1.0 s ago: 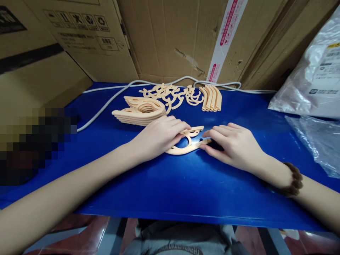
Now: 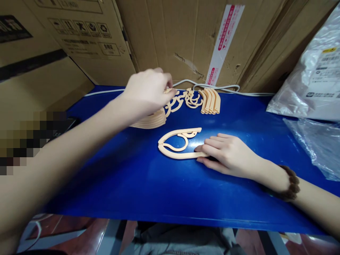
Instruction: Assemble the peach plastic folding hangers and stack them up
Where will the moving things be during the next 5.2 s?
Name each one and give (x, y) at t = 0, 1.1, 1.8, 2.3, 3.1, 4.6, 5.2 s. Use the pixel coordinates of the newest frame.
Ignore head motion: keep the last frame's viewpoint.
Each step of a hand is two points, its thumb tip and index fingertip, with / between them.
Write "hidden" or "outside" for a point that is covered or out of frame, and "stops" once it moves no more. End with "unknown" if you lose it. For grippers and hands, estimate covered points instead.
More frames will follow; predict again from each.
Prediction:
peach folding hanger: (180, 143) (180, 143) (180, 143) (180, 142) (186, 148) (182, 135) (181, 135)
small peach hanger clip piece: (173, 93) (187, 81) (206, 141) (208, 129) (211, 131) (209, 136) (209, 140)
left hand: (175, 90)/(169, 91) (191, 62)/(181, 68) (208, 135)/(199, 142) (179, 132)/(187, 130) (194, 159)/(194, 149) (197, 144)/(197, 140) (197, 147)/(199, 144)
right hand: (199, 158)/(198, 154) (204, 149)/(206, 141) (206, 145)/(204, 134) (210, 137)/(213, 135) (212, 135)/(209, 135) (209, 138)/(209, 145) (207, 146)/(208, 147)

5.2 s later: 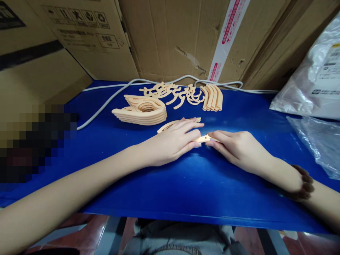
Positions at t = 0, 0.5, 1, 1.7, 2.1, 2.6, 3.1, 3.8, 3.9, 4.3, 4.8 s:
small peach hanger clip piece: (211, 137) (211, 139) (212, 144) (216, 142) (218, 141) (216, 141) (220, 139) (218, 142) (218, 142) (216, 143) (216, 145)
right hand: (209, 143)/(209, 144) (209, 144)/(208, 139) (209, 147)/(209, 141) (208, 146)/(219, 152) (206, 144)/(221, 154) (207, 143)/(218, 153) (206, 140)/(214, 151) (207, 143)/(213, 155) (206, 142)/(215, 156) (207, 144)/(214, 154) (208, 148)/(222, 152)

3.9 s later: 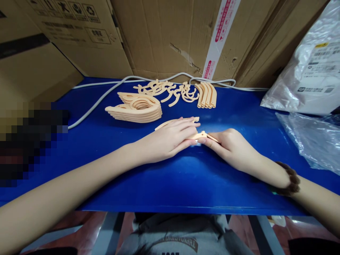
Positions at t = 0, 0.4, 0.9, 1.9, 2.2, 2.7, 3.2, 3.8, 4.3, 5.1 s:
peach folding hanger: (180, 129) (180, 129) (180, 132) (182, 134) (184, 138) (182, 138) (182, 133) (183, 135) (182, 136) (185, 134)
small peach hanger clip piece: (211, 137) (211, 138) (210, 140) (211, 146) (211, 153) (211, 156) (201, 131) (194, 140) (197, 147) (198, 136)
left hand: (196, 142)/(199, 137) (197, 143)/(198, 139) (196, 145)/(197, 141) (196, 148)/(197, 143) (194, 140)/(199, 134) (187, 135)/(194, 117) (186, 134)/(195, 117) (188, 132)/(195, 118) (188, 135)/(196, 119) (186, 136)/(198, 123)
right hand: (200, 137)/(209, 151) (201, 140)/(208, 149) (203, 143)/(216, 147) (202, 148)/(219, 149) (201, 157)/(217, 155) (198, 176)/(214, 158) (197, 154)/(200, 134) (195, 160)/(192, 140) (197, 158)/(188, 149) (198, 143)/(192, 138)

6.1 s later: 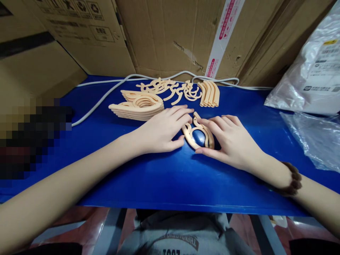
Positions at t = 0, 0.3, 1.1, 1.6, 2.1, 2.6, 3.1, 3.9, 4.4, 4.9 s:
peach folding hanger: (199, 135) (195, 134) (199, 125) (195, 102) (139, 92) (140, 97) stops
left hand: (184, 137)/(192, 123) (191, 145)/(197, 120) (191, 140)/(201, 110) (186, 122)/(194, 82) (135, 100)/(137, 80) (134, 110)/(139, 87) (134, 108)/(139, 88) (122, 87)/(127, 79) (127, 93)/(128, 85) (126, 94)/(128, 85)
right hand: (197, 151)/(198, 121) (201, 148)/(191, 125) (211, 121)/(210, 131) (227, 108)/(207, 119) (207, 135)/(197, 121) stops

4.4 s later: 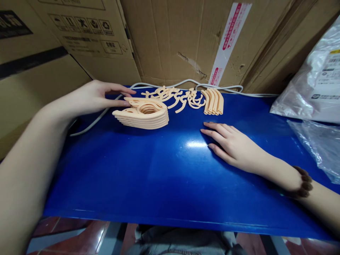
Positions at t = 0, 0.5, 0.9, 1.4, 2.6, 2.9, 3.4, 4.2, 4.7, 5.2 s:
peach hanger hook: hidden hidden hidden hidden hidden hidden hidden hidden (197, 97) (231, 124)
left hand: (132, 103)/(134, 95) (132, 104)/(133, 95) (132, 104)/(133, 95) (134, 105)/(135, 96) (137, 110)/(139, 97) (122, 90)/(123, 75) (193, 162)/(200, 142) (192, 161)/(199, 142) (190, 161)/(200, 143) (202, 109)/(200, 108)
right hand: (210, 145)/(200, 132) (210, 145)/(201, 132) (210, 145)/(201, 132) (210, 145)/(201, 132) (209, 145)/(200, 131) (210, 145)/(200, 132) (210, 145)/(201, 131) (201, 99)/(202, 100) (198, 96)/(199, 97) (224, 134)/(222, 134)

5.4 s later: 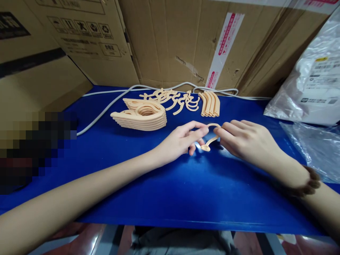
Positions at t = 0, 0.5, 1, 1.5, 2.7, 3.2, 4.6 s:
peach hanger hook: (212, 137) (210, 133) (226, 115) (232, 110) (215, 129) (214, 132) (218, 128)
peach curved hanger arm: hidden hidden (231, 131) (224, 139) (170, 151) (176, 145) (183, 138)
left hand: (211, 129)/(210, 129) (212, 154)/(205, 152) (207, 154)/(213, 139) (199, 141)/(204, 132) (193, 152)/(186, 153) (198, 144)/(193, 147) (203, 146)/(199, 146)
right hand: (221, 136)/(218, 136) (217, 135)/(215, 127) (230, 116)/(220, 123) (238, 111)/(229, 116) (215, 134)/(210, 134) (212, 139)/(210, 136) (216, 133)/(215, 124)

